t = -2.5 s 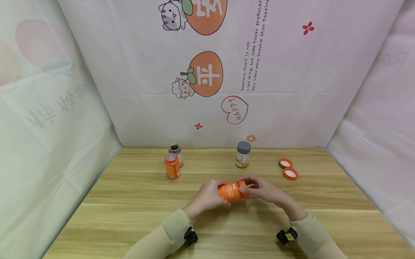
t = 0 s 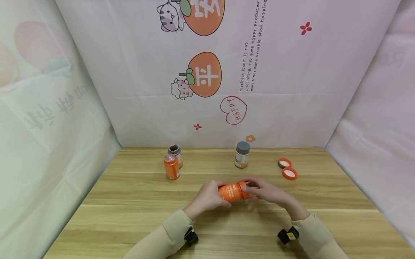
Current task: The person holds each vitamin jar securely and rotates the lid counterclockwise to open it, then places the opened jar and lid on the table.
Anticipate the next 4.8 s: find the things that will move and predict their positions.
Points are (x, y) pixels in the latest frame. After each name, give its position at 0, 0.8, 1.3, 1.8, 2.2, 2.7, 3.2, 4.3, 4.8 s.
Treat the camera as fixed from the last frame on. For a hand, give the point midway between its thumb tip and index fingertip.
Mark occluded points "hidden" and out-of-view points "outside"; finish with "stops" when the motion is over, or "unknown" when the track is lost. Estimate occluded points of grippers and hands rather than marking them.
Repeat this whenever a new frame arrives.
orange vitamin jar: (231, 192) (231, 192) (231, 192) (231, 191) (231, 192) (231, 192) (230, 191) (228, 185) (224, 183)
left hand: (234, 197) (234, 197) (234, 197) (234, 197) (234, 197) (234, 197) (234, 195) (233, 190) (230, 187)

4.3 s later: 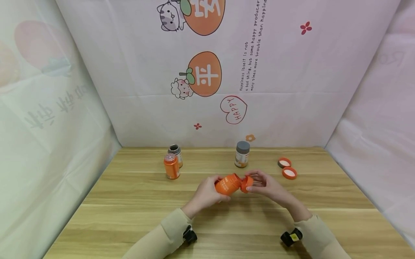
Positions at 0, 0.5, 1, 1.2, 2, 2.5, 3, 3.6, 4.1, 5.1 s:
orange vitamin jar: (228, 185) (224, 182) (219, 181) (217, 181) (206, 181) (200, 181) (192, 181) (186, 181) (180, 181) (172, 180)
orange jar lid: (247, 184) (248, 183) (250, 182) (251, 183) (261, 185) (269, 186) (277, 185) (282, 184) (288, 185) (294, 185)
left hand: (233, 189) (230, 187) (224, 185) (223, 184) (213, 183) (206, 183) (199, 182) (192, 182) (186, 181) (179, 180)
right hand: (251, 182) (253, 182) (253, 180) (254, 181) (260, 184) (269, 183) (276, 183) (283, 184) (289, 185) (296, 185)

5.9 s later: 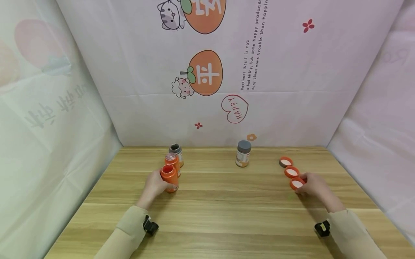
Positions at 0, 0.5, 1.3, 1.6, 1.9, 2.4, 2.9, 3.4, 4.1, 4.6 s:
left hand: (176, 179) (176, 178) (174, 180) (172, 184) (170, 188) (177, 195) (190, 195) (201, 190) (217, 179) (225, 172)
right hand: (302, 184) (303, 183) (304, 184) (307, 186) (309, 190) (308, 198) (299, 195) (288, 190) (273, 181) (270, 176)

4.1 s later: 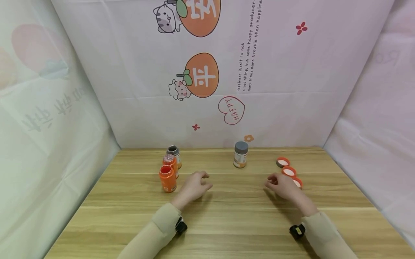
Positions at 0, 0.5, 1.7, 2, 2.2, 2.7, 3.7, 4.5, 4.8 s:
left hand: (215, 180) (222, 173) (231, 161) (234, 160) (236, 160) (241, 158) (245, 158) (242, 159) (241, 160)
right hand: (270, 181) (267, 176) (262, 168) stops

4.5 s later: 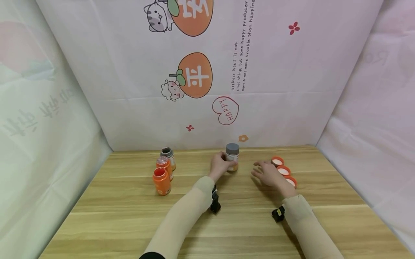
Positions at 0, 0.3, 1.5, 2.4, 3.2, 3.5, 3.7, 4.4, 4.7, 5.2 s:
white-label jar with gray lid: (232, 158) (231, 159) (226, 165) (224, 171) (223, 177) (224, 181) (225, 183) (228, 188) stops
left hand: (237, 159) (236, 160) (230, 169) (227, 176) (226, 181) (227, 184) (227, 186) (231, 191) stops
right hand: (257, 167) (256, 168) (249, 171) (244, 171) (244, 167) (241, 168) (240, 170) (236, 176) stops

